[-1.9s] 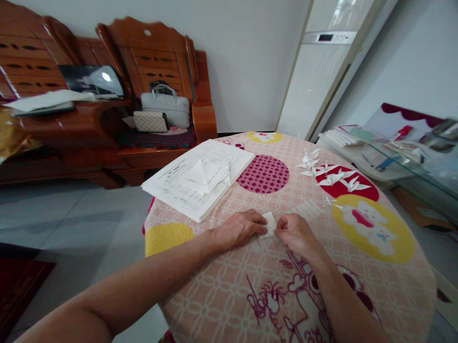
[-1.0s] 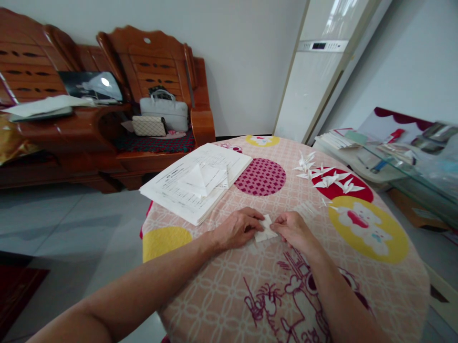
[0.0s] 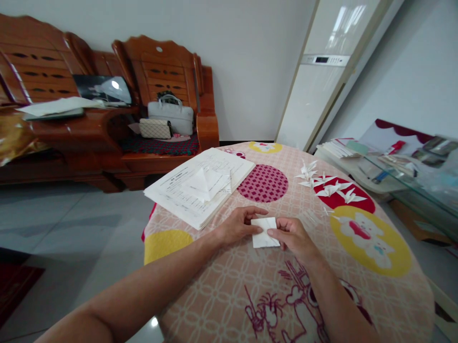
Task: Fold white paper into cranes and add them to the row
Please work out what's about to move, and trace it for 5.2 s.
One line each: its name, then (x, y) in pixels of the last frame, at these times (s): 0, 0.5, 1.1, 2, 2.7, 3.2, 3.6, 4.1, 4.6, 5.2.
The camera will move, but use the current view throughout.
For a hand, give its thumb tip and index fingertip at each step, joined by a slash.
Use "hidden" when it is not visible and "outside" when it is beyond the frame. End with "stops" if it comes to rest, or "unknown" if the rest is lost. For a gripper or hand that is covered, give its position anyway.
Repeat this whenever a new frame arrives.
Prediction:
small folded white paper: (266, 232) (263, 233) (263, 234) (270, 230) (262, 223) (266, 229) (262, 225) (265, 225) (271, 230) (259, 239)
left hand: (264, 232)/(267, 214) (265, 229)/(268, 215) (262, 231)/(265, 213) (266, 233)/(269, 225) (265, 219)/(258, 229) (267, 224)/(260, 234) (266, 220)/(257, 230) (265, 222)/(258, 228) (262, 230)/(262, 232) (250, 243)/(252, 246)
right hand: (268, 231)/(269, 235) (265, 229)/(264, 234) (262, 233)/(257, 235) (269, 229)/(264, 229) (270, 231)/(269, 238) (265, 236)/(261, 236) (275, 236)/(275, 240) (272, 229)/(273, 239) (289, 234)/(278, 227) (276, 246)/(261, 247)

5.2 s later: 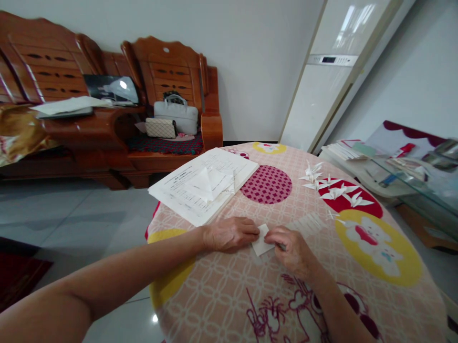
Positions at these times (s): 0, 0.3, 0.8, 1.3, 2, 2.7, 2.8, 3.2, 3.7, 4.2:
right hand: (279, 248)/(263, 249) (272, 251)/(262, 250) (267, 252)/(262, 255) (265, 241)/(263, 250) stops

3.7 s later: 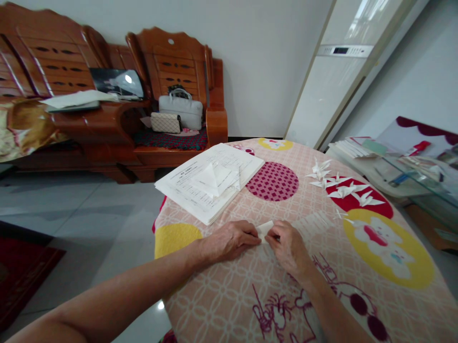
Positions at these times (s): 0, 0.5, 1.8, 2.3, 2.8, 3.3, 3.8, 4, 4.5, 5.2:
small folded white paper: (263, 232) (264, 231) (266, 232) (269, 232) (269, 232) (268, 231) (269, 233) (269, 234) (269, 237) (278, 216)
right hand: (269, 235)/(272, 245) (269, 235)/(271, 245) (278, 238)/(277, 245) (282, 239)/(281, 245) (281, 241)/(280, 247) (275, 240)/(280, 245) (286, 245)/(283, 245) (288, 240)/(284, 239) (272, 237)/(275, 241) (278, 223)/(278, 225)

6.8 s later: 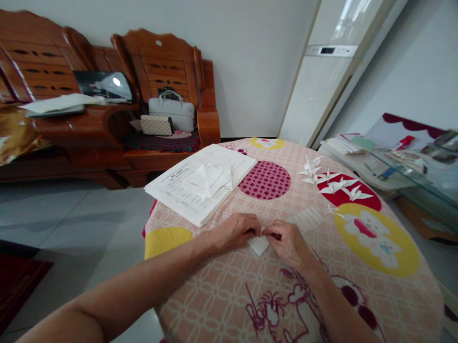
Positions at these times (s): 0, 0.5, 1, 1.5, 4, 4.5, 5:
left hand: (256, 235)/(260, 239) (260, 254)/(262, 251) (262, 245)/(262, 249) (263, 244)/(260, 248) (259, 238)/(258, 238) (254, 234)/(254, 237) (243, 236)/(247, 238)
right hand: (271, 236)/(260, 237) (272, 241)/(258, 240) (268, 243)/(263, 245) (268, 243)/(261, 236) (272, 244)/(266, 251) (267, 242)/(260, 243) (268, 242)/(260, 239)

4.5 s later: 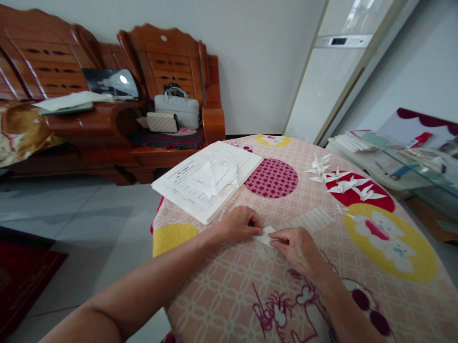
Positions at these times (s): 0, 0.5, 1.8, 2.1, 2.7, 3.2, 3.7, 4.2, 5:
small folded white paper: (266, 236) (265, 236) (266, 235) (266, 234) (264, 235) (262, 236) (268, 235) (284, 219) (283, 224)
left hand: (260, 233)/(260, 236) (249, 234)/(253, 236) (261, 237)/(253, 235) (262, 237)/(254, 234) (251, 233)/(249, 233) (249, 225)/(257, 228) (271, 232)/(262, 232) (287, 219)/(277, 220) (288, 224)/(280, 226)
right hand: (274, 241)/(266, 241) (274, 241)/(266, 238) (274, 241)/(269, 242) (271, 239)/(274, 249) (271, 240)/(272, 248) (272, 241)/(269, 243) (276, 237)/(275, 232) (290, 222)/(288, 230) (288, 224)/(290, 239)

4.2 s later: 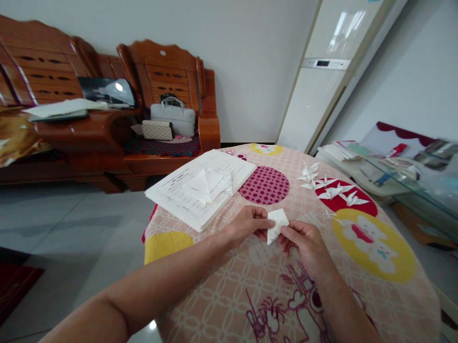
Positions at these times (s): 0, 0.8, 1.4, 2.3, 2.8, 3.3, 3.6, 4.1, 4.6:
small folded white paper: (276, 225) (275, 230) (272, 233) (272, 230) (274, 226) (275, 231) (276, 229) (276, 232) (275, 234)
left hand: (279, 224)/(270, 226) (280, 229)/(272, 232) (281, 230)/(270, 234) (275, 224)/(268, 231) (274, 221)/(271, 218) (277, 229)/(272, 222) (278, 228)/(272, 220) (276, 229)/(275, 216) (275, 229)/(275, 217)
right hand: (282, 227)/(280, 236) (280, 230)/(282, 244) (278, 228)/(282, 244) (279, 228)/(280, 242) (281, 225)/(281, 239) (280, 226)/(280, 237) (275, 228)/(273, 235) stops

